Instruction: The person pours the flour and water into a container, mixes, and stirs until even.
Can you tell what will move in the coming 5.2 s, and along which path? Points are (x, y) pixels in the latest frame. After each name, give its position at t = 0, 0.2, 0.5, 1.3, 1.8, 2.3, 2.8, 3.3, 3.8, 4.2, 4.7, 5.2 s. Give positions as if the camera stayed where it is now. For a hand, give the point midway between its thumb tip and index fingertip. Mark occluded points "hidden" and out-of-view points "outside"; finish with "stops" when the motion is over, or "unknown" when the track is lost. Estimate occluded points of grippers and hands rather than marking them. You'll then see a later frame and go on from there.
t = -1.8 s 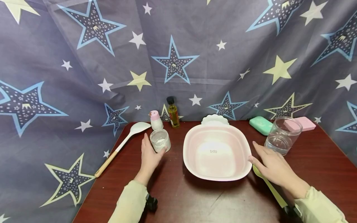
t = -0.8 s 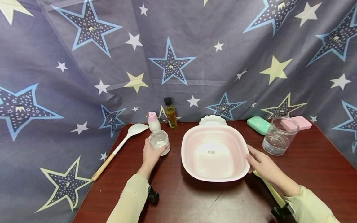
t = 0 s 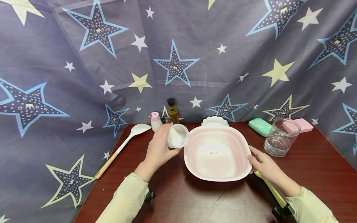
small clear cup of flour: (177, 136) (186, 137) (193, 137) (203, 138) hidden hidden hidden (195, 131) (164, 134) (160, 142) stops
left hand: (173, 137) (181, 137) (189, 135) (203, 133) (208, 136) (208, 138) (207, 139) (191, 130) (162, 131) (157, 138) (156, 141) (160, 142)

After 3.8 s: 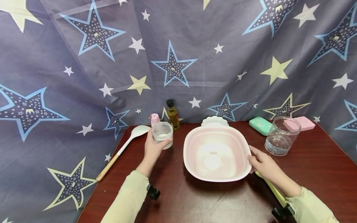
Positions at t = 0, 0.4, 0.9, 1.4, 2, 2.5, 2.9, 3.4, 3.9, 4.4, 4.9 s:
small clear cup of flour: (163, 135) (160, 143) stops
large clear plastic jar: (282, 136) (282, 136) (282, 136) (282, 136) (282, 136) (282, 136) (281, 136) (281, 136) (277, 130) (258, 131) (246, 136)
left hand: (161, 132) (156, 140) (155, 143) (160, 143) (190, 157) stops
right hand: (241, 150) (241, 151) (241, 150) (242, 150) (255, 151) (285, 145) (281, 131) (280, 130) (271, 126) (253, 131) (243, 135)

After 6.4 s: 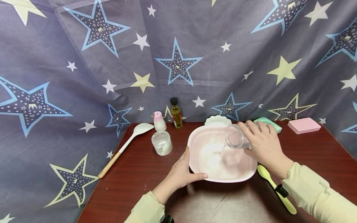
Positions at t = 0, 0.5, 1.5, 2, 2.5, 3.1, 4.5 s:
large clear plastic jar: (240, 137) (238, 136) (234, 135) (237, 133) (241, 133) (242, 132) (283, 130)
right hand: (238, 135) (235, 135) (231, 134) (235, 132) (238, 132) (240, 131) (278, 125)

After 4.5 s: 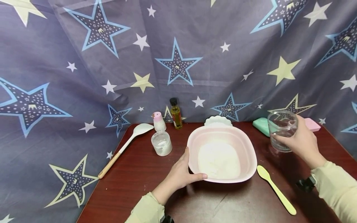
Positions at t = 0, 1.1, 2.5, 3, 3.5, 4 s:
large clear plastic jar: (282, 131) (289, 137) stops
yellow plastic spoon: (276, 188) (276, 188) (275, 188) (275, 185) (282, 167) (276, 148)
right hand: (278, 126) (290, 136) (279, 199) (283, 199) (291, 181) (283, 158)

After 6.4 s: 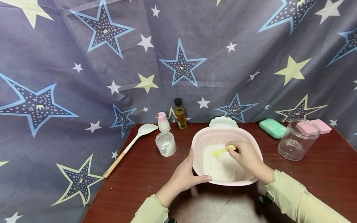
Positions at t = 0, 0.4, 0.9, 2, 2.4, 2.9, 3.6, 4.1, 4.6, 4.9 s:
yellow plastic spoon: (223, 151) (239, 147) (248, 156) (219, 161) (223, 151) (243, 145) (248, 161) (230, 166) (217, 156) (225, 147)
right hand: (223, 148) (237, 144) (246, 151) (219, 156) (223, 148) (241, 142) (247, 155) (230, 159) (218, 151) (226, 144)

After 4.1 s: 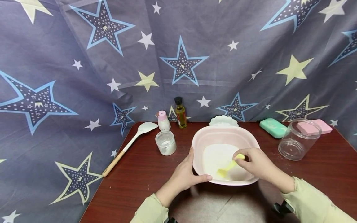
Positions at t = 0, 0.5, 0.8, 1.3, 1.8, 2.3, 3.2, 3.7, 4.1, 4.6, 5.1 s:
yellow plastic spoon: (231, 166) (218, 155) (226, 147) (246, 147) (250, 161) (235, 169) (217, 151) (234, 150) (244, 163) (233, 172) (218, 161)
right hand: (230, 159) (218, 150) (227, 144) (245, 143) (249, 154) (234, 161) (219, 151) (234, 149) (243, 161) (234, 167) (221, 158)

